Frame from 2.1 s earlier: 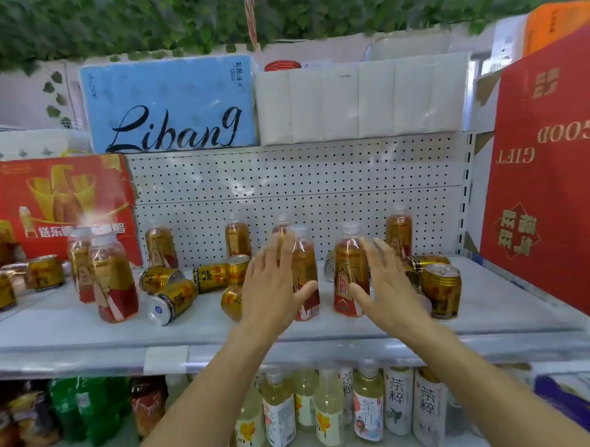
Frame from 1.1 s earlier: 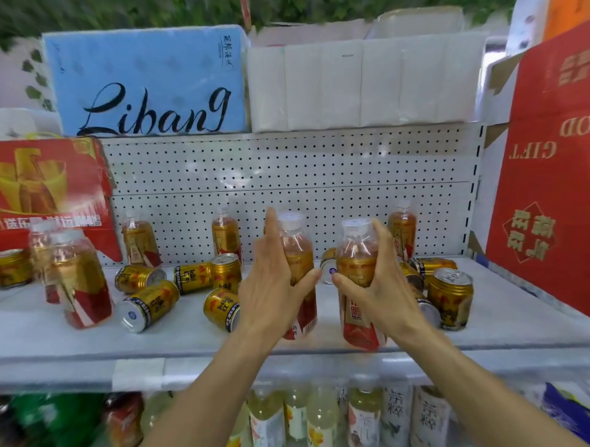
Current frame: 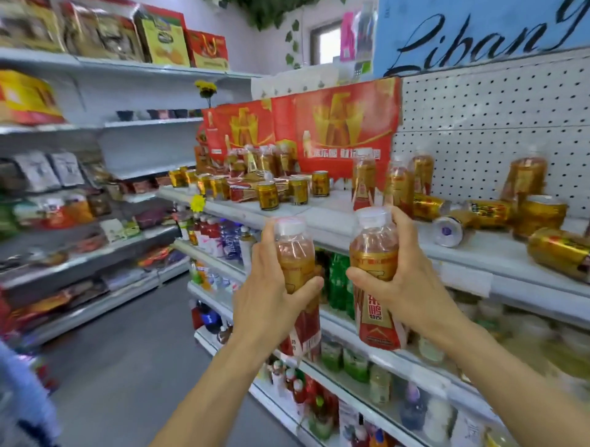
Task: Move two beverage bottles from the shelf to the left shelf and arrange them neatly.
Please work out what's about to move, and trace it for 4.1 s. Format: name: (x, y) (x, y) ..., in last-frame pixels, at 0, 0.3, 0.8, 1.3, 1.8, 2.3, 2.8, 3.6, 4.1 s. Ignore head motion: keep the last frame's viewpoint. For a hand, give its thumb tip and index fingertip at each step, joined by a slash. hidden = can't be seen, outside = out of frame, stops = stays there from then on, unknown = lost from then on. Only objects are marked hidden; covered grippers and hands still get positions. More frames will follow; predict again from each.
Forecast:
gold and red drink bottle: (298, 288) (203, 255) (165, 210) (133, 184) (136, 167) (154, 165) (157, 165) (157, 166) (162, 167)
gold and red drink bottle: (378, 278) (261, 244) (203, 204) (168, 181) (162, 169) (179, 170) (187, 172) (188, 168) (190, 167)
left hand: (324, 274)/(269, 213) (223, 245)/(180, 197) (176, 203)/(148, 174) (140, 177)/(121, 158) (139, 163)/(129, 145) (154, 162)/(150, 145) (154, 162)/(157, 146) (153, 163)/(156, 147) (160, 166)/(158, 148)
right hand: (345, 269)/(387, 201) (236, 236)/(264, 187) (186, 198)/(203, 164) (152, 174)/(167, 151) (147, 162)/(160, 146) (165, 165)/(176, 149) (176, 165)/(181, 151) (174, 161)/(179, 149) (167, 176)/(174, 163)

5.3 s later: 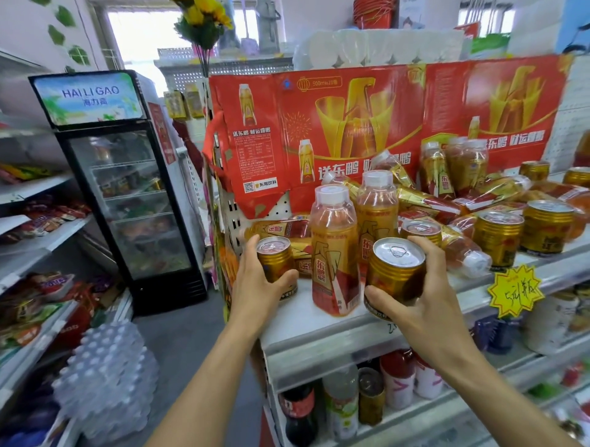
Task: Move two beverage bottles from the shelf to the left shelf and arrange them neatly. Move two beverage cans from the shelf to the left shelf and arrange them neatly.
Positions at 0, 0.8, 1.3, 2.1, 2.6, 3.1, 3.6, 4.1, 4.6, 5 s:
gold Red Bull can: (395, 277) outside outside outside outside outside outside outside stops
gold Red Bull can: (276, 266) (463, 315) outside outside outside outside outside outside stops
left hand: (299, 272)/(258, 231) (499, 317)/(429, 248) outside outside outside outside outside outside outside outside
right hand: (367, 294)/(405, 238) (569, 329)/outside outside outside outside outside outside outside outside outside

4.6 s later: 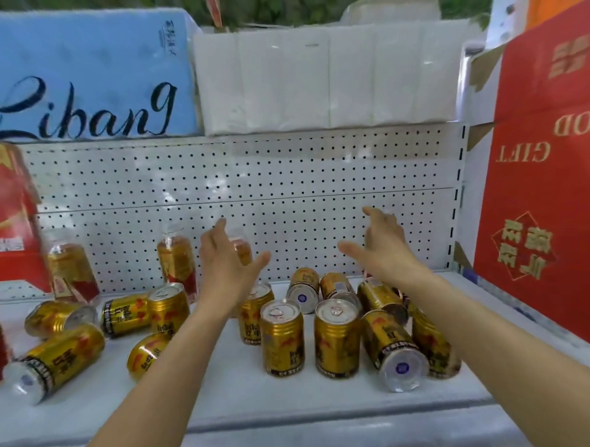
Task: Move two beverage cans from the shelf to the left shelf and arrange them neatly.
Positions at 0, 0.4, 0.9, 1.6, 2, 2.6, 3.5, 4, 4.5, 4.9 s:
gold and red drink bottle: (240, 253) (237, 268) (244, 263) (199, 248) outside hidden outside outside outside outside
gold and red drink bottle: (378, 249) (378, 250) (370, 248) (358, 213) (222, 388) outside outside outside outside outside
left hand: (269, 252)/(224, 217) (256, 260)/(223, 235) (262, 251)/(236, 233) (225, 227)/(171, 185) outside outside outside outside outside outside
right hand: (338, 241)/(363, 207) (358, 242)/(400, 222) (350, 241)/(374, 225) (319, 202)/(358, 169) (134, 361)/(209, 294) outside outside outside outside outside

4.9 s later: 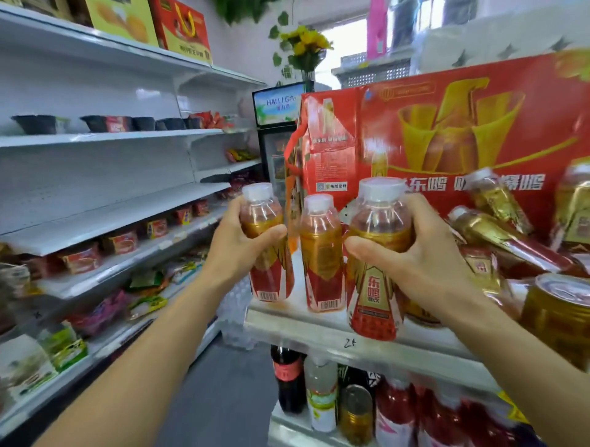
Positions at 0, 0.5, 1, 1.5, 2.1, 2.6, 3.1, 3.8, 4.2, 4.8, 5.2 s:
gold and red drink bottle: (323, 253) (323, 253) (318, 252) (312, 247) (314, 248) (315, 243) (315, 243) (315, 243) (315, 243) hidden hidden
gold and red drink bottle: (265, 243) (283, 242) (279, 239) (279, 236) (279, 235) (283, 239) (283, 239) (283, 239) (283, 239) hidden hidden
gold and red drink bottle: (378, 260) (351, 258) (359, 257) (345, 254) (355, 258) (354, 259) (354, 259) (354, 259) (354, 259) hidden hidden
gold Red Bull can: (422, 306) (422, 306) (422, 306) (422, 306) (422, 306) (422, 306) (422, 306) (457, 271) outside hidden hidden
gold Red Bull can: (559, 315) (559, 315) (559, 315) (559, 315) (559, 315) (559, 315) (549, 318) outside outside hidden hidden
left hand: (284, 226)/(262, 202) (299, 230)/(282, 201) (325, 290)/(261, 218) (320, 279)/(263, 217) (318, 286)/(262, 219) (369, 273)/(332, 219) (462, 285)/(432, 241) (489, 271)/(469, 228) outside unknown
right hand: (350, 244)/(373, 207) (320, 242)/(360, 212) (335, 289)/(386, 245) (329, 289)/(373, 241) (335, 302)/(385, 256) (418, 300)/(436, 255) (537, 305)/(556, 257) (575, 301)/outside outside unknown

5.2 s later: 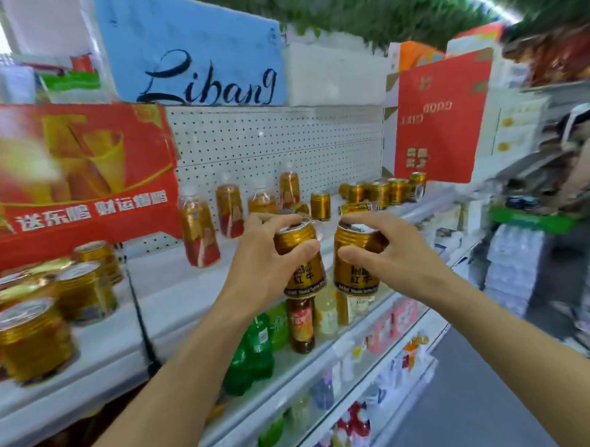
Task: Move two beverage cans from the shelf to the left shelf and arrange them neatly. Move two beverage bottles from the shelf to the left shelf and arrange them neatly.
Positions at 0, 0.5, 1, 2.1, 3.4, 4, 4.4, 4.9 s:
gold and red drink bottle: (262, 201) (262, 201) (262, 201) (262, 201) (269, 216) (283, 186) (262, 242) outside
gold and red drink bottle: (289, 187) (289, 187) (289, 187) (289, 187) (291, 186) (310, 153) (294, 204) (133, 318)
gold Red Bull can: (300, 259) (348, 189) (328, 170) (312, 202) (312, 202) hidden hidden hidden
gold Red Bull can: (359, 257) (391, 185) (360, 155) (350, 178) (350, 178) (350, 178) hidden hidden
left hand: (316, 237)/(306, 211) (361, 172)/(352, 162) (341, 158)/(328, 150) (327, 177)/(314, 167) (274, 203)/(250, 198) (292, 170)/(260, 163) (276, 208)/(228, 205) (43, 363)/outside
right hand: (339, 246)/(338, 214) (380, 179)/(377, 163) (351, 151)/(352, 137) (328, 175)/(319, 167) (289, 186)/(288, 173) (308, 152)/(302, 133) (288, 192)/(281, 173) (91, 310)/(88, 267)

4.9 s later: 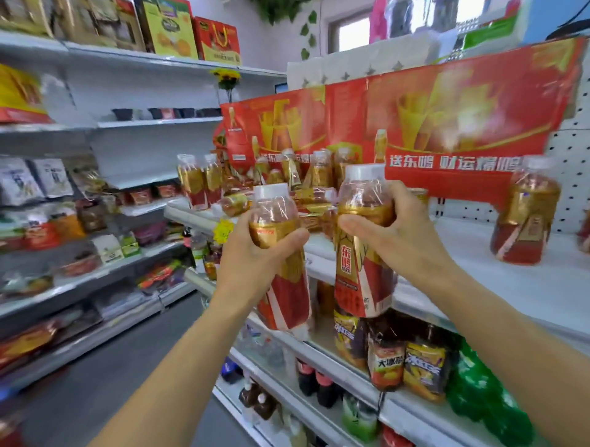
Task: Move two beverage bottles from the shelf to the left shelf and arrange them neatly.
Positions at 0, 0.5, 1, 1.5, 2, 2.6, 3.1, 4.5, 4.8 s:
gold and red drink bottle: (279, 258) (187, 202) (190, 180) (210, 184) (212, 185) (209, 184) (209, 184) hidden hidden
gold and red drink bottle: (365, 241) (245, 186) (221, 181) (234, 189) (233, 190) (234, 190) (234, 190) hidden hidden
gold Red Bull can: (259, 212) (259, 212) (259, 212) (259, 212) (259, 212) (259, 212) (261, 207) (348, 232) (581, 308)
gold Red Bull can: (349, 229) (349, 229) (349, 229) (349, 229) (349, 229) (349, 229) (348, 226) (444, 266) outside
left hand: (309, 229)/(280, 210) (200, 181)/(189, 178) (199, 170)/(192, 164) (217, 177)/(212, 166) (218, 176)/(212, 166) (213, 186)/(206, 165) (266, 208)/(252, 183) (350, 221)/(362, 192) outside
right hand: (341, 217)/(361, 191) (229, 171)/(245, 156) (210, 172)/(224, 162) (222, 175)/(241, 165) (220, 181)/(239, 168) (221, 185)/(230, 167) (307, 216)/(324, 191) (375, 227)/(422, 211) outside

